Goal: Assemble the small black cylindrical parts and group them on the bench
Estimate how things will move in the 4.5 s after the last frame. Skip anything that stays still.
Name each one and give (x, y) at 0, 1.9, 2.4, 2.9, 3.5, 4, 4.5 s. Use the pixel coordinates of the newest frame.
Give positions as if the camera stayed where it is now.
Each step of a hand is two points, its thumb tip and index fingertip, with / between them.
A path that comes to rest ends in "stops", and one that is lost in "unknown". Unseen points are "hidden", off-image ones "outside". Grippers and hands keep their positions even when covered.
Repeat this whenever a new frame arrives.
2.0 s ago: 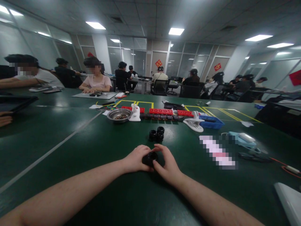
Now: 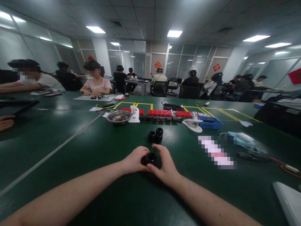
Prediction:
black cylindrical part: (151, 159) (80, 157) stops
black cylindrical part: (159, 131) (166, 134) (173, 136) (160, 170) (148, 165) (144, 167) (152, 160)
left hand: (151, 170)/(151, 156) (67, 184)/(54, 172) unknown
right hand: (151, 164)/(153, 146) (166, 132)/(167, 132) (173, 133)/(174, 133) (161, 165)/(157, 162) (145, 168)/(150, 156) (149, 174)/(139, 155) (157, 166)/(149, 150)

